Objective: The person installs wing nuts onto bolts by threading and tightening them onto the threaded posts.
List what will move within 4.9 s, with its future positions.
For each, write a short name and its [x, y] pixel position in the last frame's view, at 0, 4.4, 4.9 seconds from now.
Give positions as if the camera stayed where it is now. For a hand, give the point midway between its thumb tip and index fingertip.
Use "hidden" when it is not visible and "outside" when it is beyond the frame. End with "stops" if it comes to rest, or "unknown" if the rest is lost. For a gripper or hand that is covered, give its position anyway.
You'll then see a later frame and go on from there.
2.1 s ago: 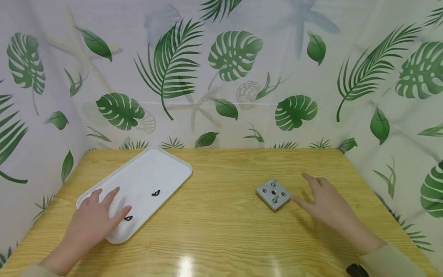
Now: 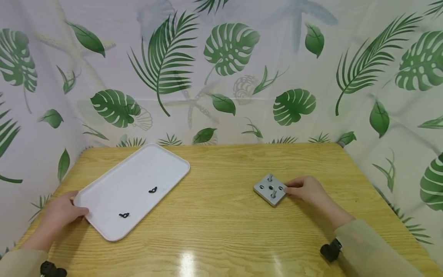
white plastic tray: [132, 189] hidden [126, 197]
square metal plate with bolts: [271, 189] [220, 191] [220, 191]
right hand: [287, 184] [238, 178] [238, 180]

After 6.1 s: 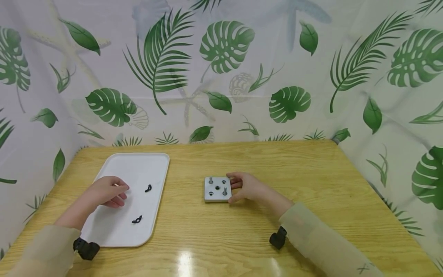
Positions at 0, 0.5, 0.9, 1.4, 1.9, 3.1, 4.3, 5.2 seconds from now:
black wing nut: [148, 189] [148, 189] [148, 189] [149, 187] [148, 187] [162, 178] [198, 178] [209, 172]
left hand: [142, 184] [155, 181] [162, 184] [162, 185] [162, 182] [175, 174] [207, 171] [218, 166]

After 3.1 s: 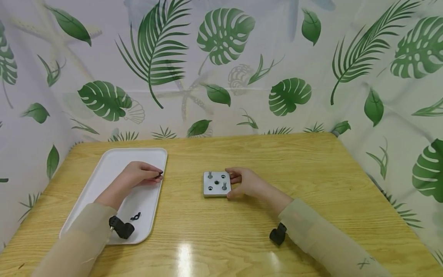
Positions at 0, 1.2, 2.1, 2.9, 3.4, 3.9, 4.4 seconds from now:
black wing nut: [161, 174] [196, 173] [208, 167] [210, 168] stops
left hand: [173, 170] [206, 166] [217, 161] [220, 163] [221, 167] stops

